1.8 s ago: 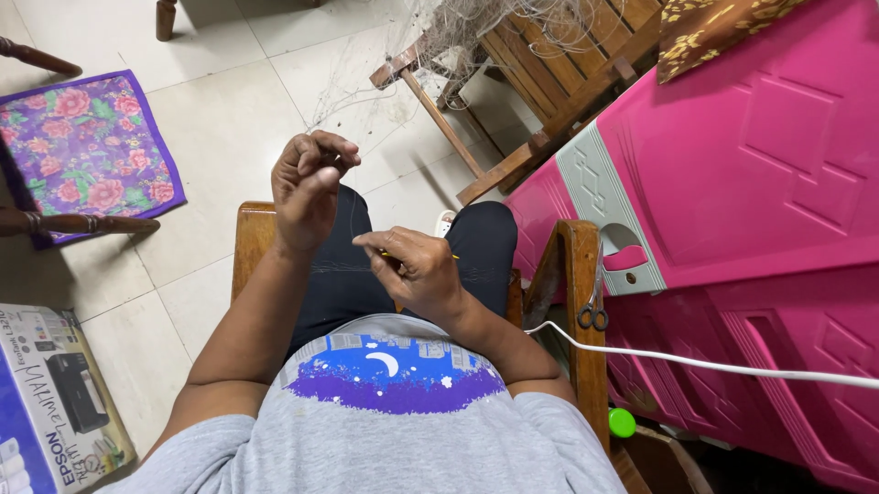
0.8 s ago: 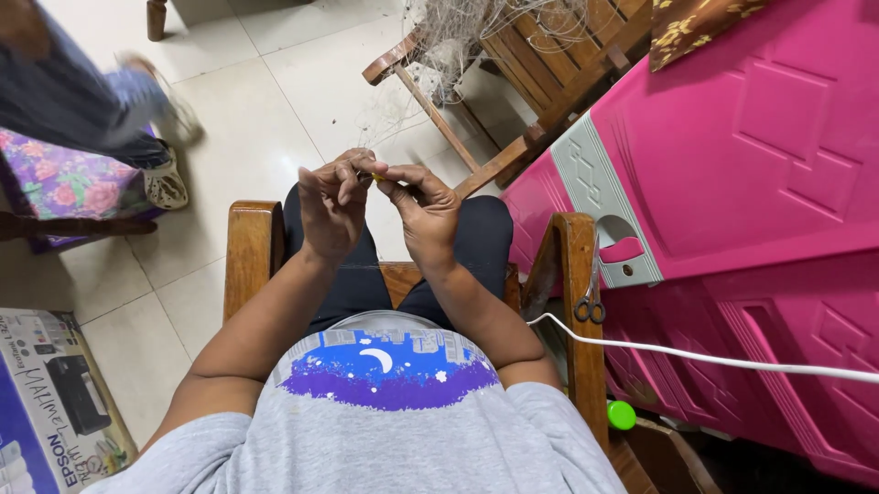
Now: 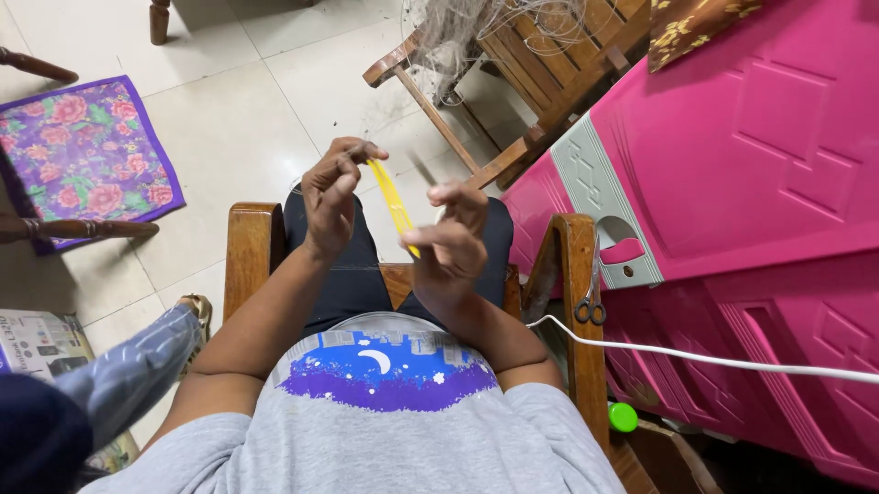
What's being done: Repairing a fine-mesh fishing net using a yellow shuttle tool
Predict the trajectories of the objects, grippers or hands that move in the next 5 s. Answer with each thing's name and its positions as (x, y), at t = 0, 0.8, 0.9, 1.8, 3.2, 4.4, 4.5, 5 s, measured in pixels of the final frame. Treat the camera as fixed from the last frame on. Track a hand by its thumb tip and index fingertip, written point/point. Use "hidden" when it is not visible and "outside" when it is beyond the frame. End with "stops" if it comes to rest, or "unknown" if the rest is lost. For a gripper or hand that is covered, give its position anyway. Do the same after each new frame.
yellow netting shuttle: (394, 207) (545, 239) (522, 264) (430, 113) (411, 233) (409, 194) (407, 193) (411, 205)
left hand: (348, 178)/(351, 196) (334, 159)/(306, 180) (357, 154)/(313, 176) (347, 138)/(323, 179) (327, 132)/(314, 162) (361, 157)/(313, 156) stops
right hand: (402, 236)/(405, 238) (560, 244)/(567, 238) (540, 281)/(527, 269) (397, 127)/(375, 123) (381, 224)/(381, 197) (379, 166)/(376, 143) (379, 160)/(376, 151) (381, 176)/(382, 170)

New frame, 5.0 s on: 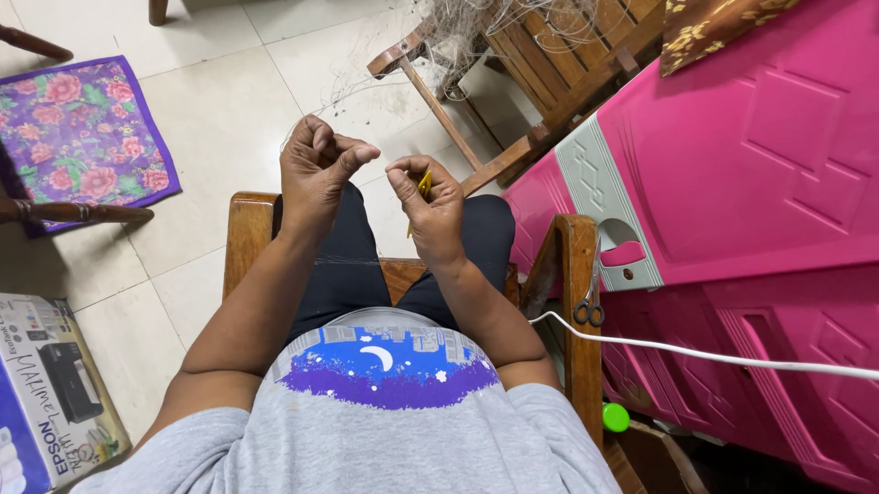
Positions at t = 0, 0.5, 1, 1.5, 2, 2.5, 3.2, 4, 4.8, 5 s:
yellow netting shuttle: (419, 200) (416, 198) (428, 206) (442, 183) (439, 189) (439, 185) (441, 188) (437, 174) (318, 236) (271, 302)
left hand: (370, 148)/(321, 149) (355, 146)/(330, 154) (348, 157)/(322, 162) (336, 160)/(314, 166) (324, 153)/(306, 160) (328, 151)/(310, 161) (321, 153)/(307, 167) (364, 171)/(340, 163) (389, 185)/(354, 167) (377, 173)/(347, 162)
right hand: (389, 170)/(390, 164) (392, 166)/(391, 160) (418, 191)/(425, 160) (436, 183)/(425, 158) (434, 188)/(416, 169) (431, 184)/(420, 169) (435, 186)/(423, 174) (429, 172)/(421, 162) (318, 230)/(296, 236) (261, 318)/(249, 320)

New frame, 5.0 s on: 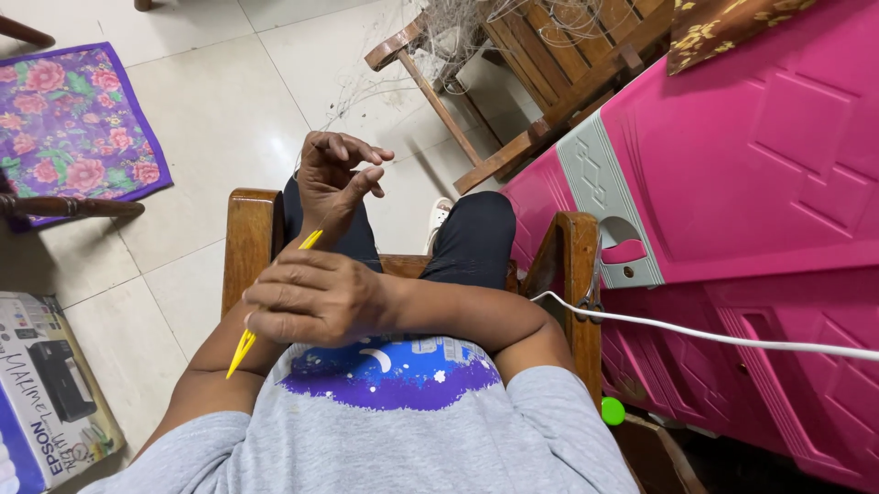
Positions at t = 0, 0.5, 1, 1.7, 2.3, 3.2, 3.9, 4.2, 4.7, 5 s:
yellow netting shuttle: (272, 305) (331, 274) (440, 134) (373, 162) (448, 199) (402, 249) (421, 242) (418, 247) (448, 212) (409, 252)
left hand: (378, 168)/(347, 158) (353, 147)/(348, 152) (335, 138)/(342, 142) (358, 143)/(361, 149) (362, 145)/(365, 147) (299, 142)/(319, 149) (284, 160)/(303, 159) (321, 178)/(315, 166) (349, 184)/(320, 165) (360, 162)/(325, 161)
right hand: (262, 322)/(249, 324) (298, 294)/(286, 296) (413, 123)/(408, 129) (350, 158)/(347, 161) (405, 183)/(394, 171) (357, 233)/(339, 216) (379, 228)/(369, 229) (375, 236)/(365, 237) (429, 208)/(405, 163) (365, 249)/(349, 218)

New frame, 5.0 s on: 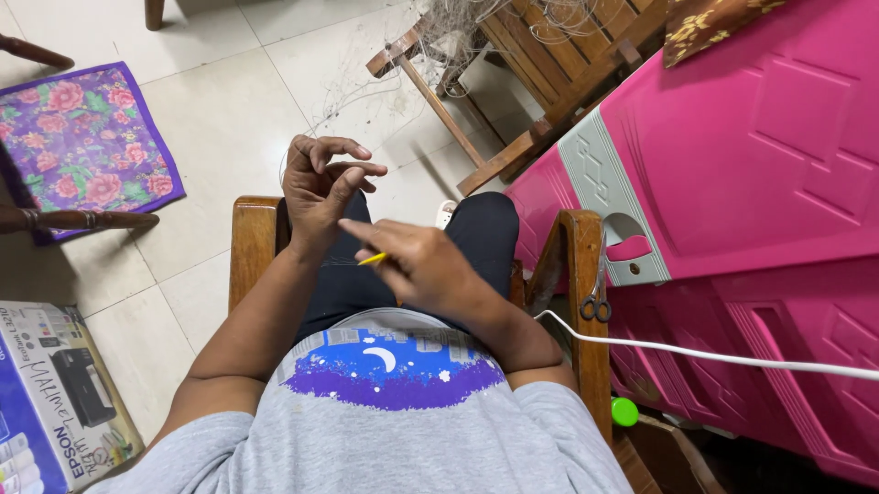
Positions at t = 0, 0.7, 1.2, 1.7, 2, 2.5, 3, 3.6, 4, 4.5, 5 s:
yellow netting shuttle: (404, 252) (395, 259) (397, 261) (399, 266) (398, 274) (393, 264) (403, 273) (398, 279) (396, 281) (407, 284) (440, 170)
left hand: (356, 167)/(322, 167) (285, 160)/(304, 174) (264, 164)/(279, 181) (283, 190)/(284, 184) (341, 186)/(317, 180) (352, 181)/(306, 175) (385, 206)/(336, 192) (370, 193)/(314, 185) (359, 201)/(311, 184) (375, 214)/(337, 190) (343, 197)/(322, 177)
right hand: (361, 251)/(344, 221) (351, 259)/(332, 221) (354, 261)/(336, 225) (357, 266)/(338, 232) (351, 272)/(329, 236) (351, 262)/(328, 228) (360, 281)/(341, 254) (353, 289)/(333, 254) (355, 292)/(334, 255) (370, 294)/(344, 258) (426, 177)/(415, 143)

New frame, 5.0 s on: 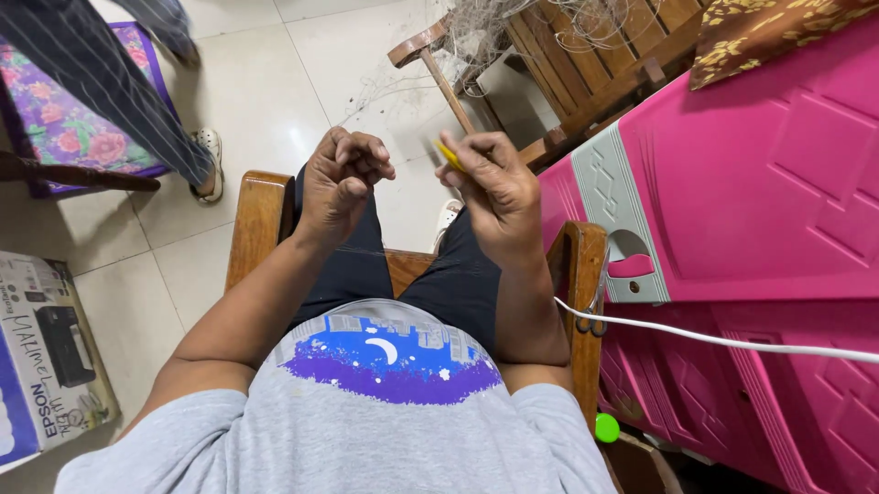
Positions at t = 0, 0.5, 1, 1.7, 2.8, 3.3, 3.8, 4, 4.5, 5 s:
yellow netting shuttle: (464, 167) (429, 217) (362, 320) (433, 178) (433, 196) (425, 182) (445, 169) (443, 171) (429, 177) (411, 186)
left hand: (361, 183)/(340, 161) (357, 165)/(333, 162) (374, 168)/(339, 156) (349, 199)/(344, 166) (343, 185)/(338, 164) (323, 213)/(337, 170) (331, 198)/(340, 173) (329, 198)/(346, 175) (321, 200)/(354, 181) (324, 211)/(356, 186)
right hand: (448, 173)/(443, 137) (416, 217)/(402, 218) (348, 323)/(336, 327) (424, 177)/(417, 167) (418, 190)/(416, 176) (418, 180)/(408, 170) (433, 166)/(413, 162) (429, 169)/(407, 169) (408, 182)/(403, 175) (384, 200)/(380, 193)

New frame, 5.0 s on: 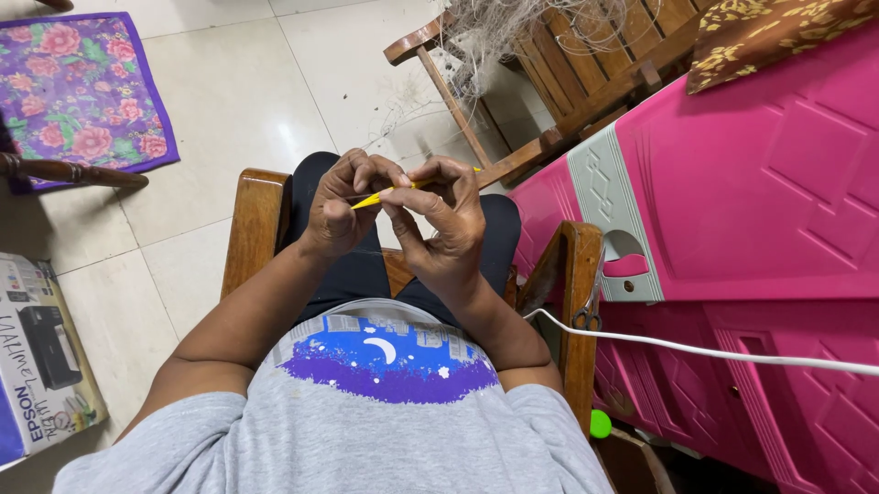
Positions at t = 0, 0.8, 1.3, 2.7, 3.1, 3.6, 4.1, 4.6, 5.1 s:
yellow netting shuttle: (415, 187) (405, 191) (390, 229) (427, 240) (431, 277) (440, 286) (494, 145) (467, 134) (445, 145)
fine-mesh fishing net: (463, 30) (468, 32) (469, 36) (480, 39) (482, 39) (478, 38) (485, 31) (479, 33) (477, 34)
left hand: (327, 211)/(358, 185) (335, 228)/(352, 173) (374, 242)/(366, 188) (364, 172)/(347, 174) (365, 170)/(349, 176) (388, 179)/(350, 174) (385, 154)/(352, 175) (382, 157)/(351, 176) (383, 162)/(350, 178)
right hand: (389, 200)/(386, 194) (389, 200)/(416, 195) (368, 264)/(360, 268) (400, 224)/(393, 202) (382, 254)/(369, 243) (405, 255)/(392, 233) (452, 138)/(439, 121) (424, 135)/(425, 122) (399, 164)/(393, 148)

